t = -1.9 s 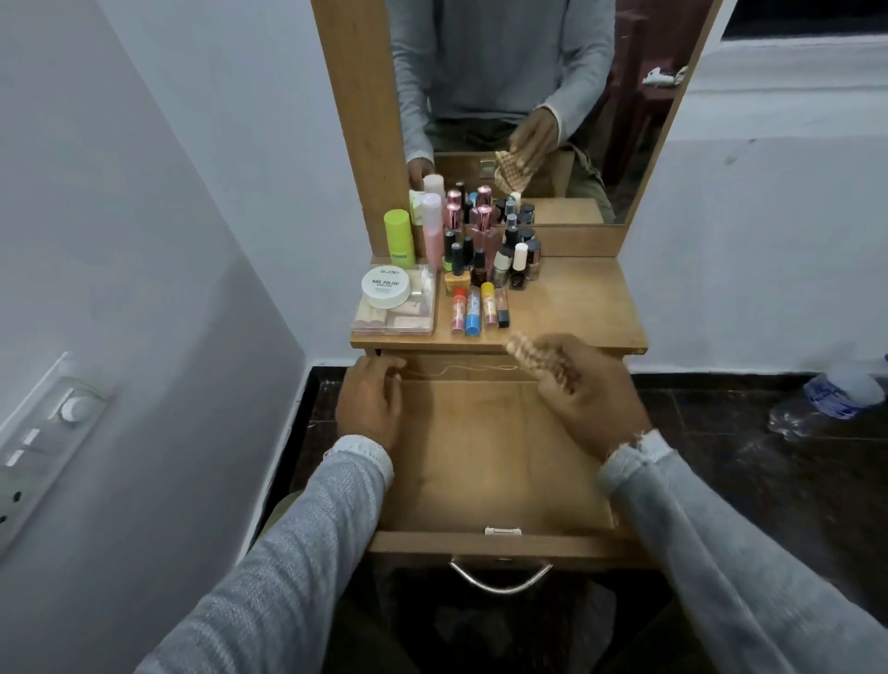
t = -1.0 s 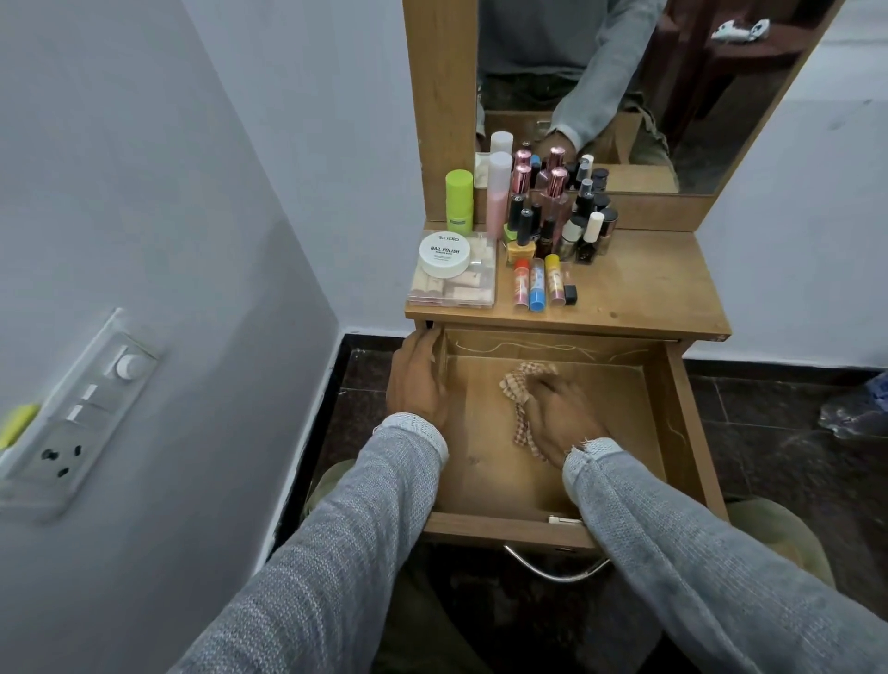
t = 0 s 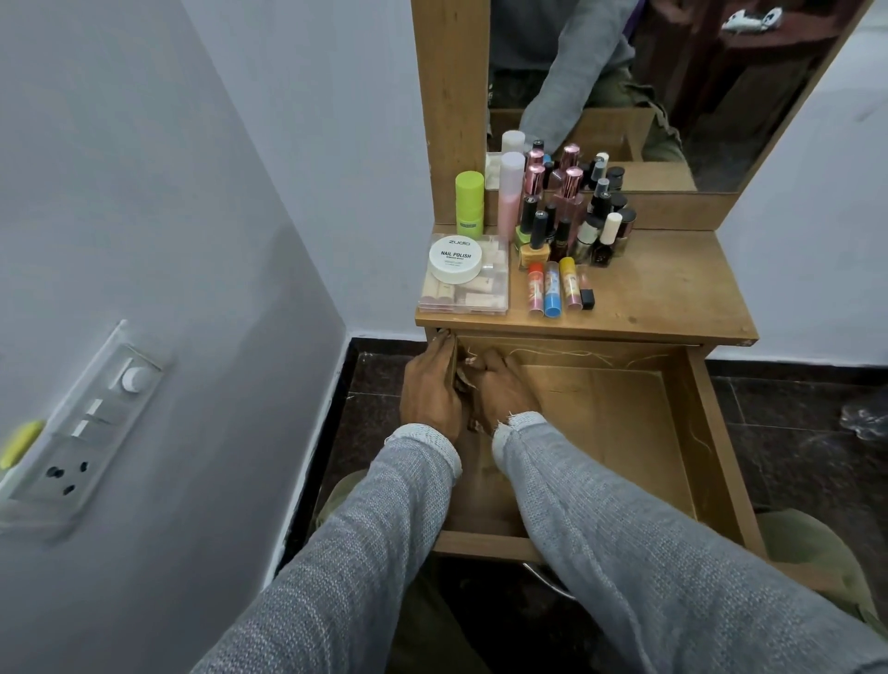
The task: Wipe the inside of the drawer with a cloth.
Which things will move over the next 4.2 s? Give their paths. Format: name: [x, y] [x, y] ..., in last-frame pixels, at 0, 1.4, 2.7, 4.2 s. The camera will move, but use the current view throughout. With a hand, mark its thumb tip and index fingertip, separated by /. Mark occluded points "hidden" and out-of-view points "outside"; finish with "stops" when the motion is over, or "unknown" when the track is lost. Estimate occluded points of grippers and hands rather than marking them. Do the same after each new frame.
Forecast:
brown checkered cloth: [470, 382] [483, 495] [574, 383] [579, 385]
right hand: [481, 382]/[477, 368] [492, 504]/[472, 505] [591, 407]/[586, 374] [588, 418]/[597, 376]

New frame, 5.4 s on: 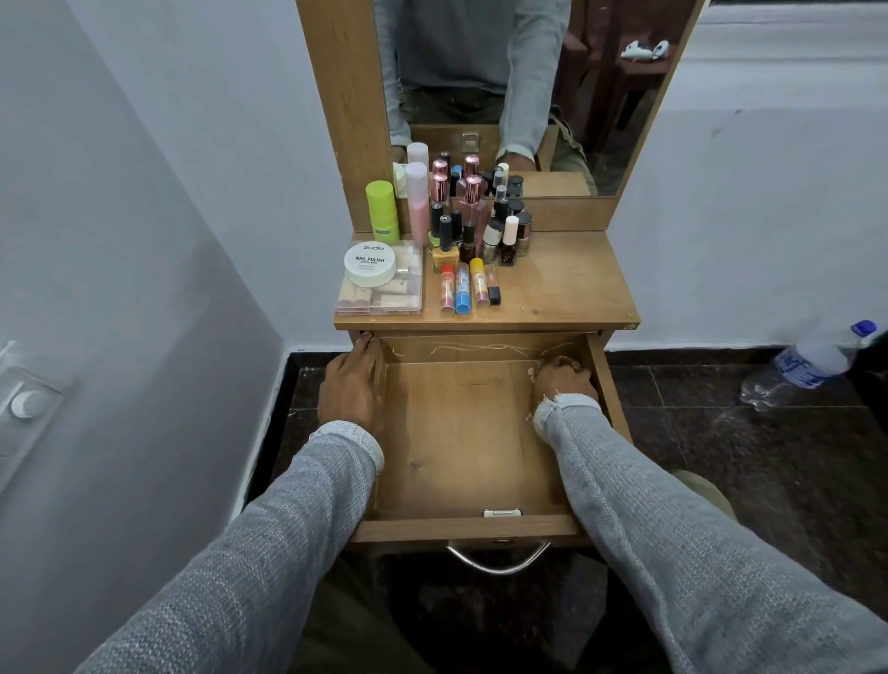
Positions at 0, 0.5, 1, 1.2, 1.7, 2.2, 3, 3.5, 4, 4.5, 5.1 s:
brown checkered cloth: [538, 378] [541, 377] [535, 415] [542, 442] [547, 432] [561, 466] [493, 445] [460, 419] [429, 394] [399, 426] [420, 418]
right hand: [547, 385]/[557, 367] [545, 396]/[547, 383] [551, 401]/[554, 407] [557, 433]/[559, 426] [547, 431]/[547, 406] [528, 437]/[537, 426] [482, 430]/[484, 419] unknown

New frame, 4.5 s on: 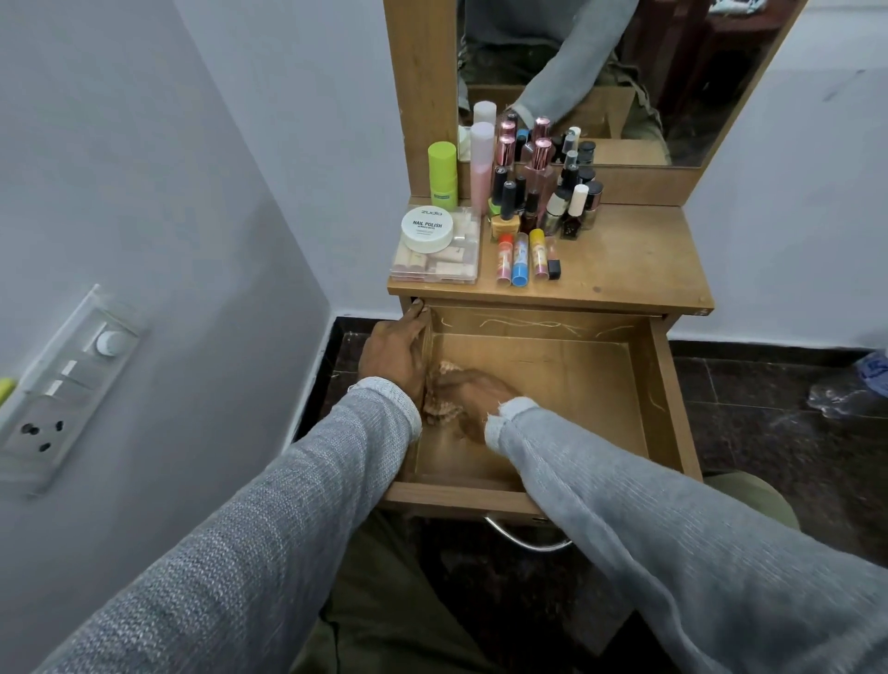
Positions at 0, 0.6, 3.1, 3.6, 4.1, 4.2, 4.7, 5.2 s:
brown checkered cloth: [443, 396] [465, 389] hidden hidden [446, 360] [446, 357] [444, 417] [489, 326]
right hand: [460, 408]/[440, 388] [477, 394]/[466, 375] unknown

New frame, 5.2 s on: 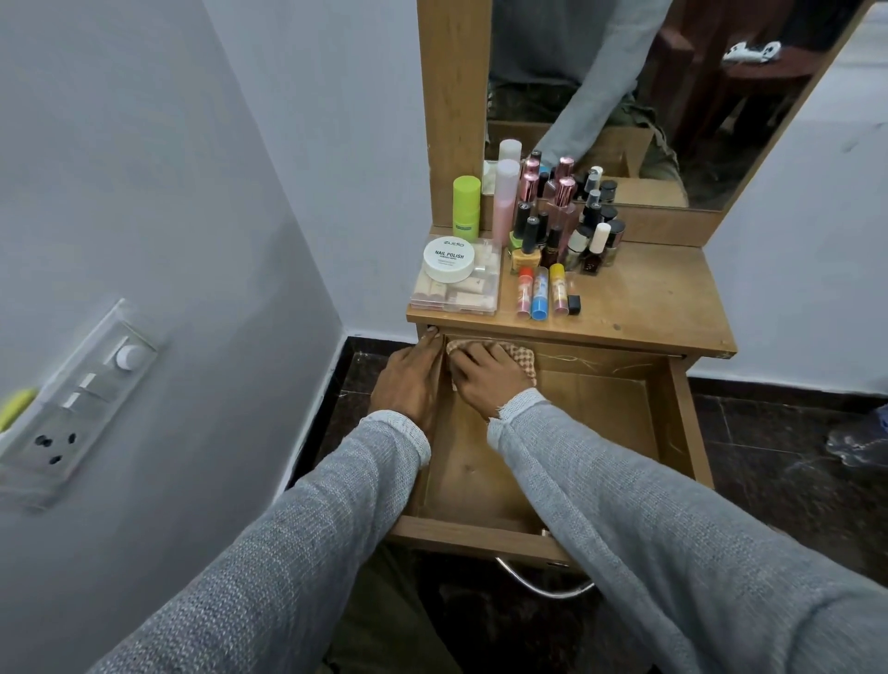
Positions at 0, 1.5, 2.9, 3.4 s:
brown checkered cloth: [505, 357] [486, 357] [601, 379] [496, 375]
left hand: [445, 360]/[444, 345] [429, 366]/[440, 339] [423, 366]/[439, 334] [433, 362]/[441, 336]
right hand: [470, 374]/[474, 374] [507, 374]/[487, 336] [604, 405]/[616, 376] [503, 394]/[502, 372]

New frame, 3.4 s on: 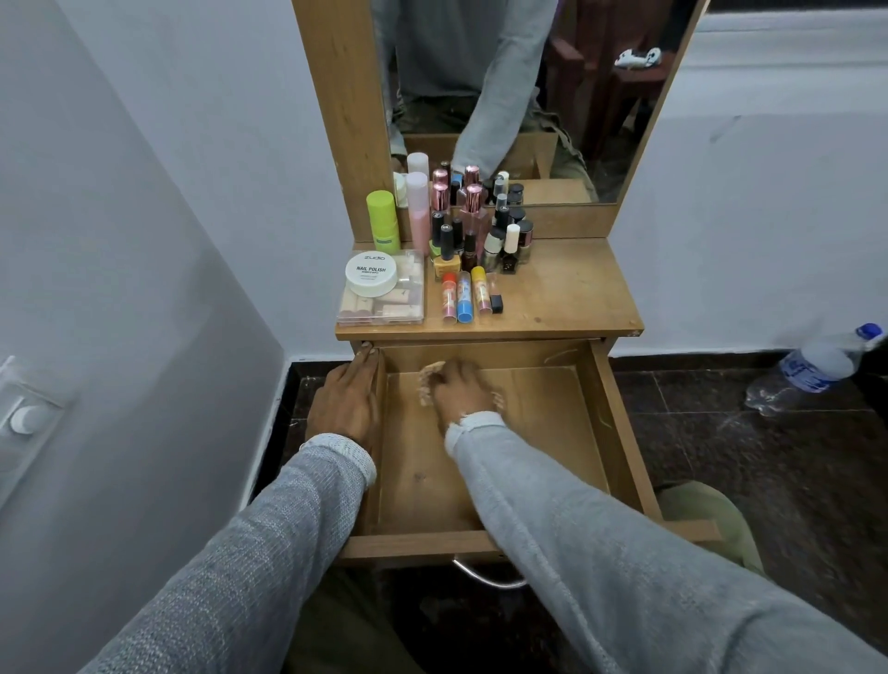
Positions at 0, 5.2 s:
brown checkered cloth: [436, 381] [521, 400]
right hand: [444, 399]/[442, 377] [532, 393]/[533, 384]

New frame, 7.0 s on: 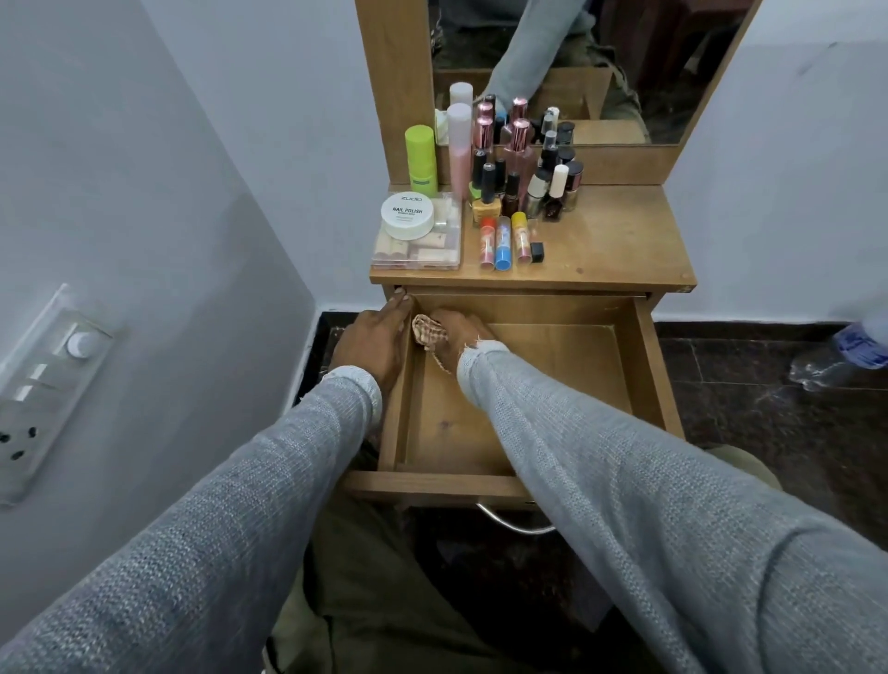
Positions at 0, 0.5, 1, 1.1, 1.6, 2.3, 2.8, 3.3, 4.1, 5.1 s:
brown checkered cloth: [430, 332] [429, 340] [427, 347] [428, 345] [570, 337] [576, 371] [570, 370] [531, 342] [567, 351] [649, 228]

